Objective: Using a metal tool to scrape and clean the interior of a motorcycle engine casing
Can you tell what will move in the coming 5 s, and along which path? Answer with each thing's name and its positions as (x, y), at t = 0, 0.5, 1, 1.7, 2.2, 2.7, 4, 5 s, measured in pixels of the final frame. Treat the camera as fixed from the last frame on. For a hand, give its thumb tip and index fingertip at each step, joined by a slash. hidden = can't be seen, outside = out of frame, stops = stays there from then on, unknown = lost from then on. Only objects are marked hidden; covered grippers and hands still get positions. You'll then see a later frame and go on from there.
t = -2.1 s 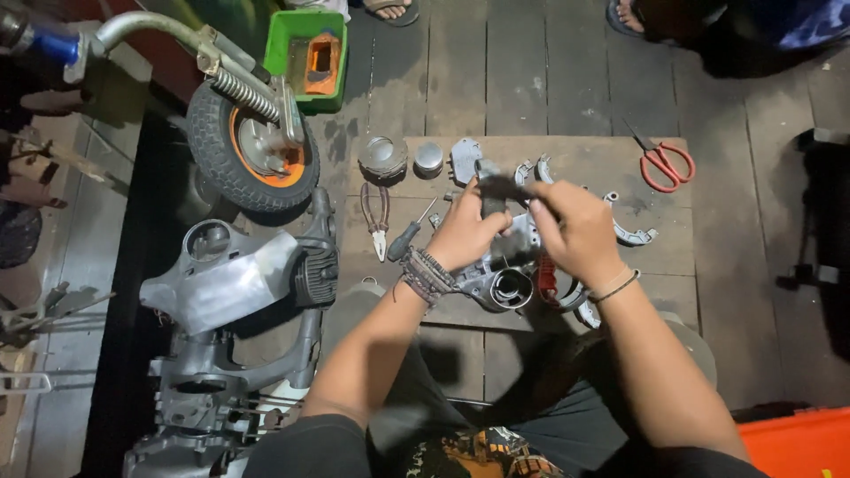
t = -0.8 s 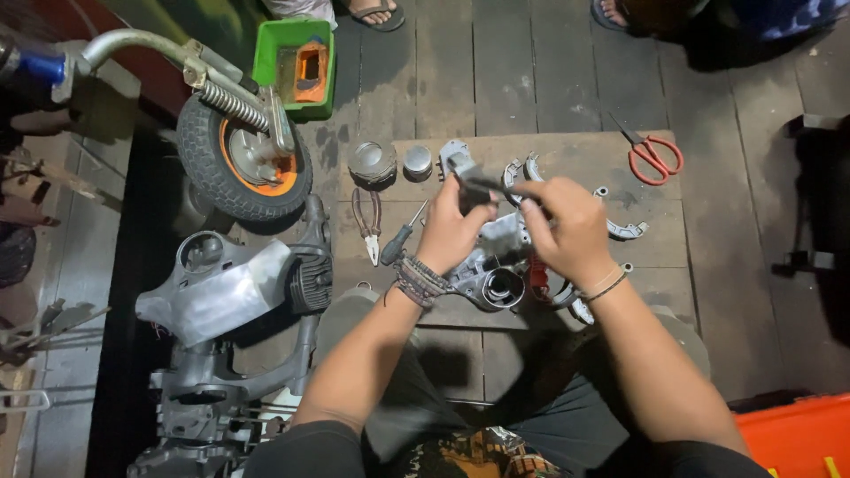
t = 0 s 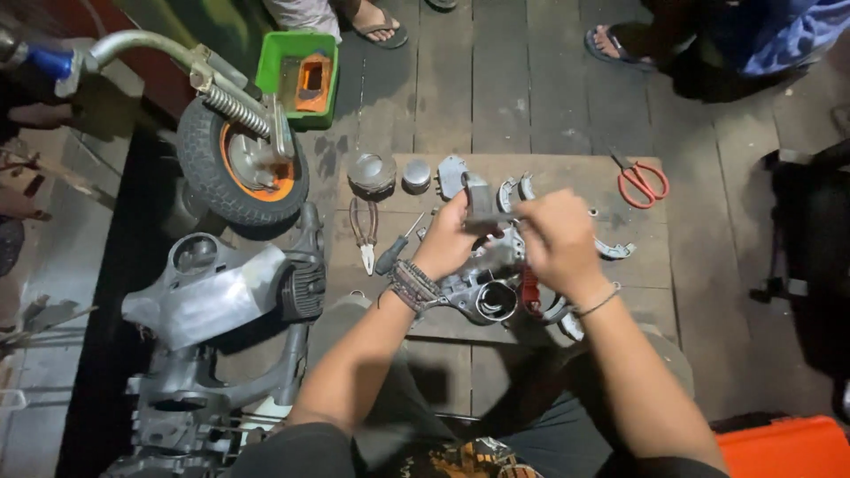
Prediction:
flat dark abrasive scraping tool: (497, 219) (519, 203) (526, 174) (488, 222) (496, 210) (519, 182) (544, 175) (539, 175)
left hand: (494, 224)/(490, 212) (491, 223)/(489, 213) (501, 236)/(497, 224) (504, 237)/(499, 212) (497, 233)/(490, 208) (493, 224)/(480, 198) stops
right hand: (519, 218)/(512, 210) (527, 202)/(520, 198) (551, 188)/(546, 182) (513, 217)/(502, 210) (519, 208)/(511, 201) (543, 191)/(535, 185) (564, 187)/(557, 181) (560, 186)/(553, 181)

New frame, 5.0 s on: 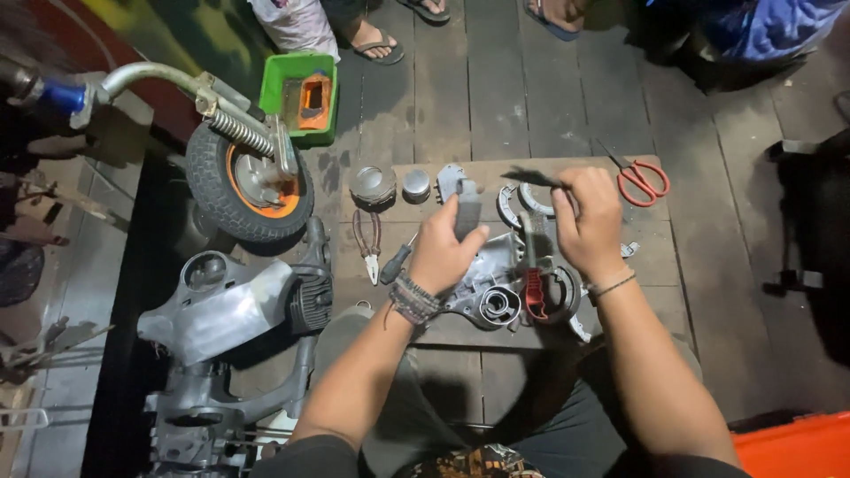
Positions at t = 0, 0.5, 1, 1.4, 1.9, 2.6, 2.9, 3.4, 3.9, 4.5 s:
curved grey brake shoe: (467, 214) (481, 221) (480, 222) (475, 218) (482, 215) (490, 226) (480, 212) (470, 211) (479, 221) (480, 221)
flat dark abrasive scraping tool: (535, 178) (501, 204) (497, 205) (490, 201) (526, 189) (497, 212) (539, 171) (538, 186) (491, 213) (499, 208)
left hand: (486, 230)/(477, 205) (494, 239)/(489, 222) (491, 236)/(486, 221) (488, 233)/(481, 220) (494, 230)/(488, 208) (501, 237)/(498, 230) (491, 229)/(492, 198) (487, 227)/(482, 203) (501, 239)/(477, 207) (496, 234)/(486, 209)
right hand: (557, 187)/(549, 183) (521, 209)/(513, 202) (521, 210)/(510, 204) (511, 215)/(505, 208) (544, 200)/(536, 192) (520, 215)/(512, 208) (561, 181)/(556, 182) (560, 190)/(550, 183) (513, 211)/(506, 203) (519, 210)/(514, 201)

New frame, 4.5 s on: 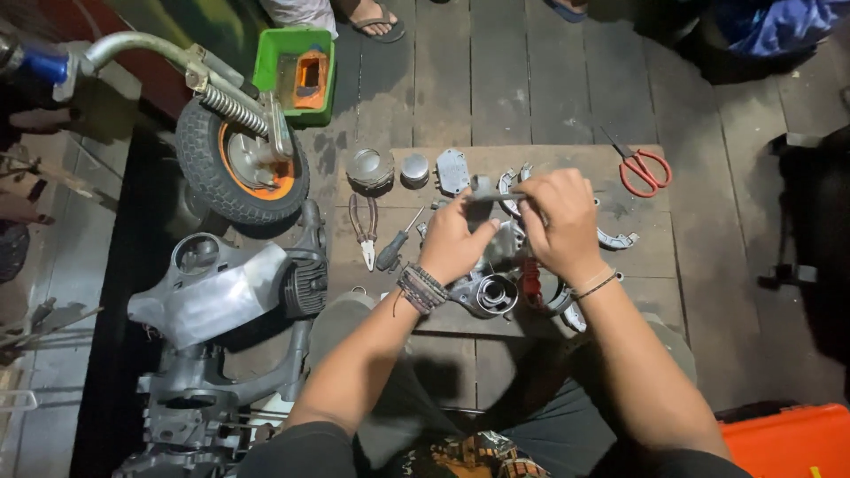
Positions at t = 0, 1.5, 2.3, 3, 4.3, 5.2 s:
curved grey brake shoe: (479, 210) (483, 215) (480, 211) (485, 214) (472, 204) (436, 181)
flat dark abrasive scraping tool: (499, 197) (489, 208) (498, 201) (497, 201) (502, 193) (529, 168)
left hand: (495, 222)/(485, 197) (495, 228)/(493, 205) (489, 226)/(488, 206) (496, 227)/(492, 204) (485, 220)/(479, 199) (459, 190)/(461, 188)
right hand: (519, 199)/(514, 190) (511, 208)/(502, 199) (519, 202)/(512, 195) (517, 201)/(510, 194) (521, 195)/(514, 186) (549, 180)/(544, 178)

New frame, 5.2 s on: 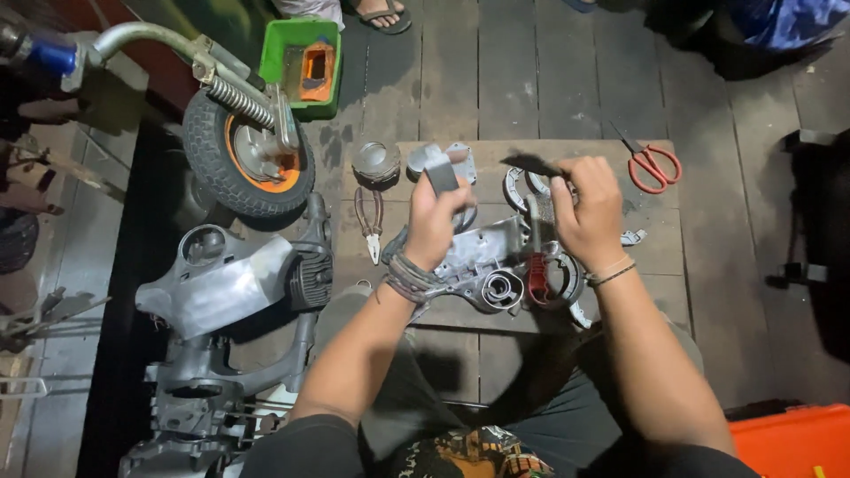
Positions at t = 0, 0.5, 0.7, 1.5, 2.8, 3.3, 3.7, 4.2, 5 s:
curved grey brake shoe: (441, 177) (485, 208) (488, 210) (488, 188) (486, 187) (479, 186) (480, 184) (484, 186) (479, 180)
flat dark abrasive scraping tool: (535, 165) (497, 179) (498, 189) (513, 192) (513, 209) (517, 190) (502, 208) (526, 187) (534, 168)
left hand: (464, 186)/(466, 184) (477, 182)/(489, 175) (465, 183)/(490, 189) (480, 192)/(492, 170) (478, 195)/(478, 162) (475, 196)/(467, 156) (472, 202)/(466, 173) (478, 196)/(456, 166) (473, 197)/(467, 156)
right hand: (555, 176)/(550, 174) (519, 201)/(513, 188) (520, 199)/(513, 189) (530, 194)/(516, 186) (531, 200)/(520, 195) (535, 193)/(521, 179) (518, 207)/(507, 193) (540, 189)/(527, 177) (554, 175)/(542, 161)

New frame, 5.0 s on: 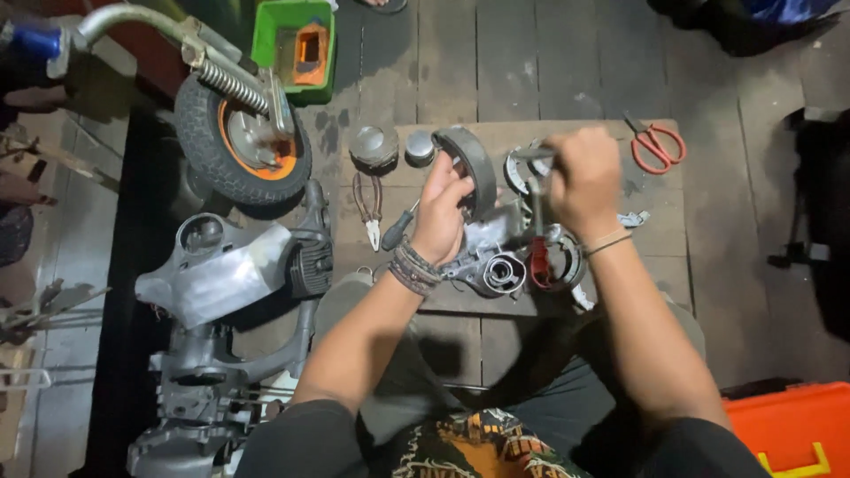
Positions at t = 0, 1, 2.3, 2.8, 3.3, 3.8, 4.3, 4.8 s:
flat dark abrasive scraping tool: (534, 153) (490, 213) (531, 167) (526, 171) (529, 160) (499, 194) (526, 182) (544, 177)
left hand: (472, 183)/(466, 141) (467, 193)/(467, 158) (475, 190)/(474, 148) (466, 176)/(462, 134) (465, 176)/(461, 140) (479, 166)/(456, 142) (478, 184)/(477, 153) (478, 185)/(477, 150)
right hand: (555, 160)/(543, 146) (519, 200)/(499, 191) (552, 170)/(536, 155) (546, 170)/(532, 165) (542, 174)/(537, 159) (515, 194)/(512, 186) (524, 184)/(528, 177) (538, 179)/(547, 172)

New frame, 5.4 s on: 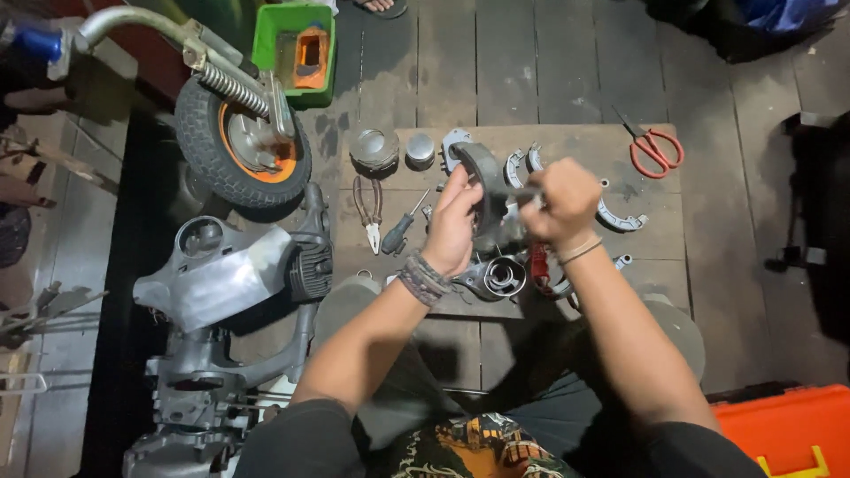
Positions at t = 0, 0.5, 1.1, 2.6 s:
flat dark abrasive scraping tool: (523, 195) (536, 174) (532, 186) (537, 194)
right hand: (517, 197)/(525, 183) (536, 178)/(544, 169) (531, 181)/(540, 176) (537, 190)/(539, 184)

